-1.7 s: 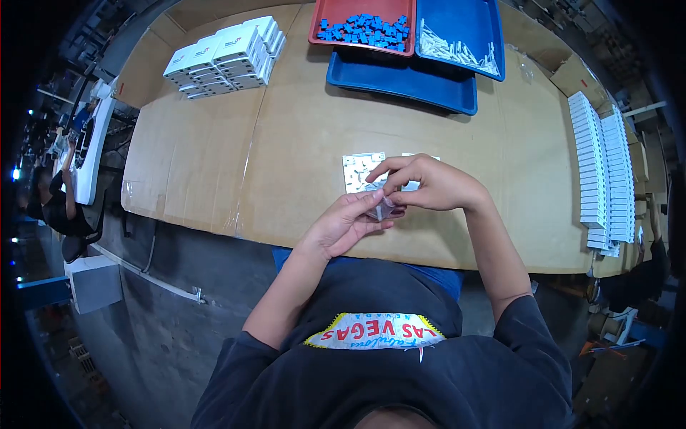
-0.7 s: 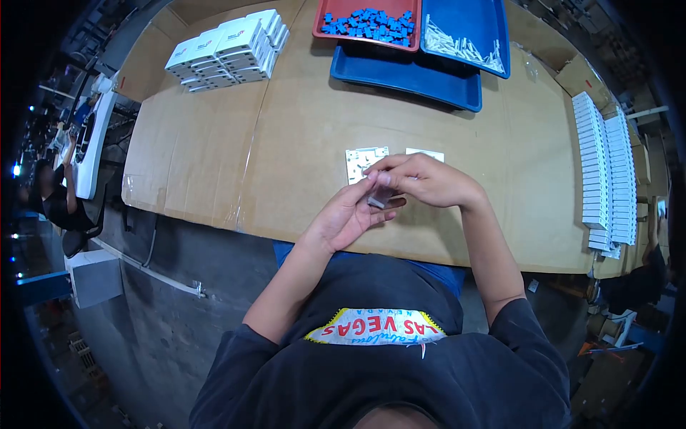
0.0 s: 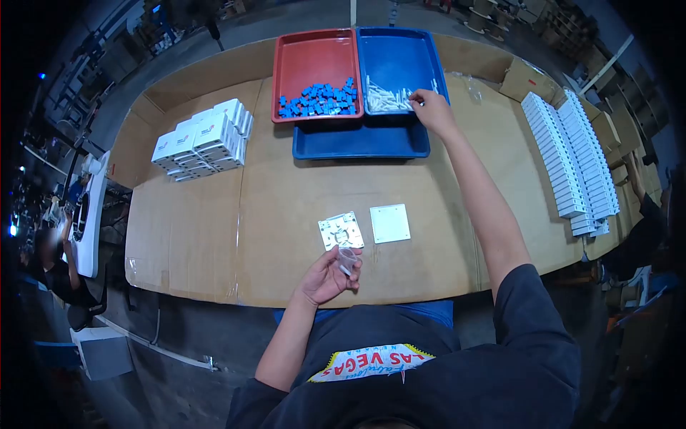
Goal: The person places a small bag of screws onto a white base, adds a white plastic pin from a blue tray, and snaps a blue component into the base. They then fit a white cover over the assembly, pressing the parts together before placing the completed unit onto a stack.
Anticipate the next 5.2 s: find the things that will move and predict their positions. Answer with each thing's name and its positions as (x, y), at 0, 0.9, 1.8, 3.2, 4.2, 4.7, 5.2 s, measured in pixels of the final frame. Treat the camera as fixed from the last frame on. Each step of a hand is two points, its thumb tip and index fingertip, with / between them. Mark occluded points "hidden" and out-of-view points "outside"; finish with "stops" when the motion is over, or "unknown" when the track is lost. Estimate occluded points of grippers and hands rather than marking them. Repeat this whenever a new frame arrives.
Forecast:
white plastic pin: hidden hidden (427, 106) (349, 257) (347, 259) stops
left hand: (331, 247)/(359, 254) (339, 246)/(366, 252) (329, 244)/(360, 241) (337, 236)/(358, 237) (336, 236)/(355, 233) (335, 237)/(357, 236) (335, 245)/(358, 243)
right hand: (412, 102)/(411, 100) (412, 95)/(411, 91) (430, 105)/(424, 100) (351, 237)/(346, 240) (344, 248)/(341, 251) (365, 186)/(358, 190) (404, 94)/(402, 87)

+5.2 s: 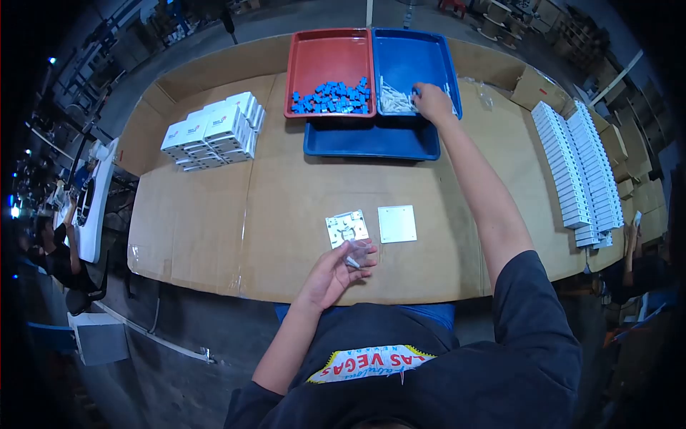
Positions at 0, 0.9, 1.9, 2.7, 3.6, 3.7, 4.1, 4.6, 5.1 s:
small clear plastic bag of screws: (357, 254) (355, 244) (352, 250) (356, 252) (360, 251) (364, 254) (363, 258) (364, 255) (346, 229)
white plastic pin: hidden hidden hidden hidden hidden hidden hidden (424, 74) (388, 176)
left hand: (342, 242)/(365, 241) (339, 232)/(364, 230) (339, 236)/(363, 241) (351, 231)/(367, 233) (351, 238)/(372, 237) (355, 242)/(376, 241) (352, 247)/(373, 247) (351, 244)/(374, 244) (331, 219)/(355, 217)
right hand: (417, 96)/(415, 89) (387, 196)/(386, 189) (353, 256)/(348, 256) (357, 245)/(354, 249) (399, 137)/(395, 133) (415, 112)/(413, 108) (416, 95)/(419, 94) (426, 69)/(425, 73) (400, 176)/(399, 170)

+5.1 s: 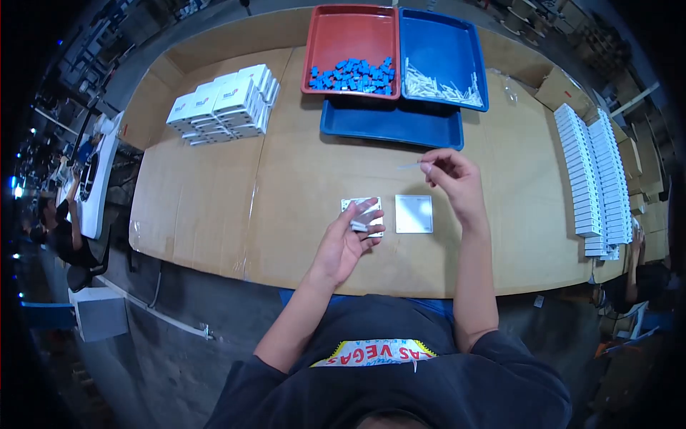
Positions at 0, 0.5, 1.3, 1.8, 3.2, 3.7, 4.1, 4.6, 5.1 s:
small clear plastic bag of screws: (362, 217) (375, 229) (372, 228) (368, 225) (362, 226) (365, 225) (367, 227) stops
white plastic pin: (413, 165) (379, 215) hidden hidden hidden hidden hidden hidden hidden
left hand: (347, 206)/(373, 205) (359, 213)/(384, 214) (368, 218)/(384, 221) (364, 219)/(363, 209) (349, 218)/(350, 211) (352, 219)/(354, 212) (354, 221)/(353, 214) (360, 223)/(357, 215) (365, 227)/(366, 220)
right hand: (426, 167)/(425, 160) (387, 215)/(385, 212) (388, 221)/(389, 216) (377, 221)/(383, 199) (373, 214)/(370, 212) (378, 217)/(376, 214) (378, 220)/(377, 216) stops

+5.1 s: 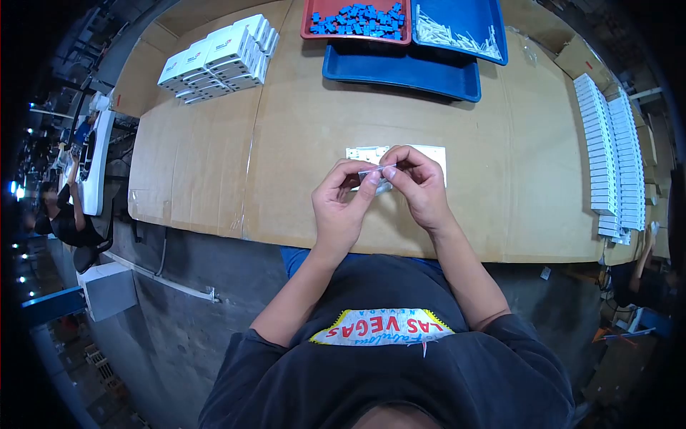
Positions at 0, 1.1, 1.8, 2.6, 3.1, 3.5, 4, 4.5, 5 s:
small clear plastic bag of screws: (378, 178) (382, 173) (385, 172) (388, 170) (384, 169) (375, 169) stops
left hand: (372, 176)/(373, 169) (369, 163)/(374, 160) (363, 169)/(366, 163) (366, 173)/(364, 167) (366, 171)/(365, 161) (361, 170)/(357, 160) (366, 175)/(357, 160) (368, 175)/(355, 149) (374, 182)/(369, 160)
right hand: (384, 171)/(383, 166) (394, 161)/(392, 159) (401, 168)/(395, 155) (382, 178)/(383, 160) (383, 176)/(378, 159) (384, 173)/(381, 154) (381, 176)/(383, 163) (386, 170)/(386, 152) (388, 171)/(384, 157)

